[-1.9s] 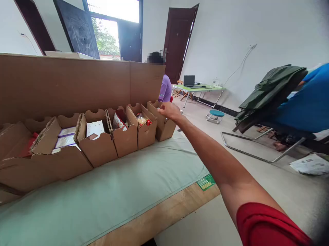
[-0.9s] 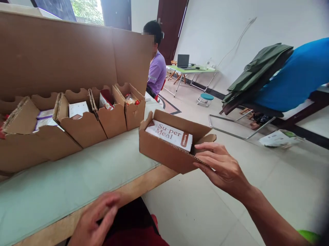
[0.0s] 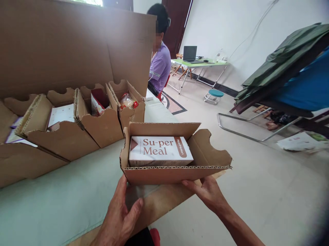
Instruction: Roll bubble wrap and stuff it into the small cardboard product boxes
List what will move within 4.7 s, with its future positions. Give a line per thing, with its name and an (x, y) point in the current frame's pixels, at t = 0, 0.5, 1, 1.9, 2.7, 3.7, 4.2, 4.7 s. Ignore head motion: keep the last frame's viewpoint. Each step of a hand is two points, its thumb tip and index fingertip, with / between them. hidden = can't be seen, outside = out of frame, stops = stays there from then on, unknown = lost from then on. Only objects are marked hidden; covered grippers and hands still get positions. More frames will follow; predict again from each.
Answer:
cardboard bin with Super Meal carton: (170, 156) (165, 126) (166, 125) (165, 125) (171, 123) (160, 118) stops
right hand: (183, 177)/(183, 167) (178, 140)/(180, 132) (205, 112)/(200, 110) (166, 116)/(156, 113) (205, 109)/(205, 100) unknown

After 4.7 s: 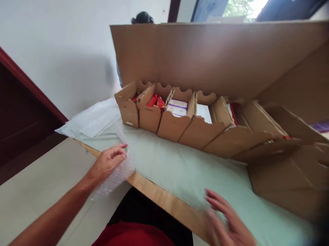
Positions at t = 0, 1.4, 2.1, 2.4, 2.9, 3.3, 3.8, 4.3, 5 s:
long bubble wrap sheet: (112, 167) (187, 186) (204, 186) (198, 189) (191, 185) (184, 183) (175, 181) (189, 185) (204, 199)
left hand: (126, 154)/(126, 160) (165, 193)/(171, 196) (162, 163)/(160, 154) (158, 167)/(159, 159) (182, 178)/(182, 166) (156, 170)/(154, 155) (172, 170)/(171, 156) (163, 197)/(167, 179) (161, 173)/(157, 172)
right hand: (199, 211)/(196, 196) (209, 198)/(206, 202) (269, 243)/(264, 234) (257, 236)/(251, 228) (209, 194)/(203, 179) (226, 208)/(228, 194) (192, 186)/(195, 172) outside/(239, 231) outside

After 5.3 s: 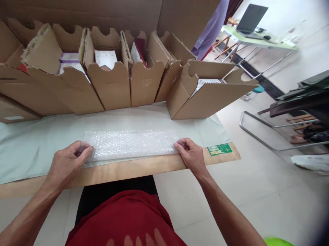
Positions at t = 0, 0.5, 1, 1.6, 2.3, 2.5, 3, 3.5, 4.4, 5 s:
long bubble wrap sheet: (134, 146) (132, 145) (130, 143) (130, 144) (139, 159) (139, 161) (126, 134) (127, 132) (131, 137) (132, 132)
left hand: (90, 148)/(88, 151) (91, 142)/(87, 145) (135, 162)/(137, 146) (88, 143)/(81, 140) (124, 112)/(127, 106) (132, 151)/(138, 150) (122, 156)/(116, 137) (122, 153)/(126, 147) (119, 149)/(121, 141) (121, 141)/(117, 133)
right hand: (175, 143)/(177, 145) (174, 140)/(176, 135) (153, 152)/(150, 142) (167, 135)/(166, 130) (155, 186)/(159, 166) (155, 189)/(157, 168) (142, 130)/(135, 130) (136, 141)/(136, 127) (141, 146)/(140, 138) (136, 146)/(130, 140)

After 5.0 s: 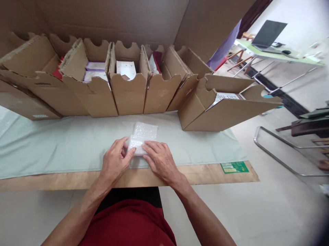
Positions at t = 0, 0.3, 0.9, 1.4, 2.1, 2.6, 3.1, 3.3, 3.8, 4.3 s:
cardboard bin with Super Meal carton: (223, 105) (223, 105) (223, 105) (223, 105) (223, 105) (223, 105) (223, 105) (223, 105) (223, 105) (234, 125)
long bubble wrap sheet: (142, 139) (140, 151) (145, 174) (169, 168) (218, 89) (211, 86) hidden hidden hidden hidden
left hand: (131, 148)/(128, 139) (130, 156)/(124, 142) (143, 170)/(136, 141) (146, 170)/(143, 147) (144, 166)/(148, 161) (144, 167)/(149, 163) (144, 166)/(149, 163) (144, 168)/(148, 163) (178, 141)/(175, 124) (196, 153)/(186, 127)
right hand: (145, 154)/(140, 147) (148, 155)/(142, 151) (152, 168)/(150, 159) (194, 159)/(193, 159) (217, 92)/(227, 92) (214, 91)/(216, 95) (208, 98)/(204, 98) (226, 86)/(226, 91) (259, 128)/(265, 119) (244, 141)/(245, 130)

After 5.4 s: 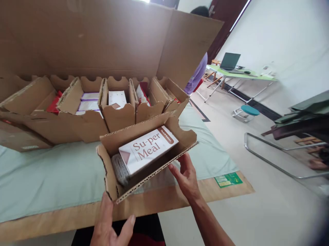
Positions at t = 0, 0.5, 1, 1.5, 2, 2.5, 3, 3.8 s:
cardboard bin with Super Meal carton: (147, 156) (187, 151) (207, 136) (213, 135) (216, 136) (202, 115) (194, 108) (191, 95)
cardboard bin with snack packet: (172, 98) (172, 98) (172, 98) (172, 98) (172, 98) (172, 98) (172, 98) (170, 106)
right hand: (169, 162)/(173, 152) (233, 148)/(212, 135) (246, 136)/(228, 128) (221, 153)/(244, 139) (229, 150)/(228, 153) (219, 122)/(218, 120) (208, 114)/(208, 111) (183, 112)/(179, 104)

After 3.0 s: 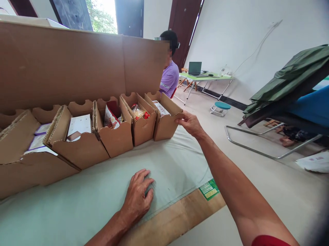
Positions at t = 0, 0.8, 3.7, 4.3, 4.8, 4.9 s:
cardboard bin with Super Meal carton: (163, 117) (154, 105) stops
cardboard bin with snack packet: (139, 120) (136, 121) (163, 134) stops
right hand: (175, 121)/(175, 118) (150, 125)/(145, 118) unknown

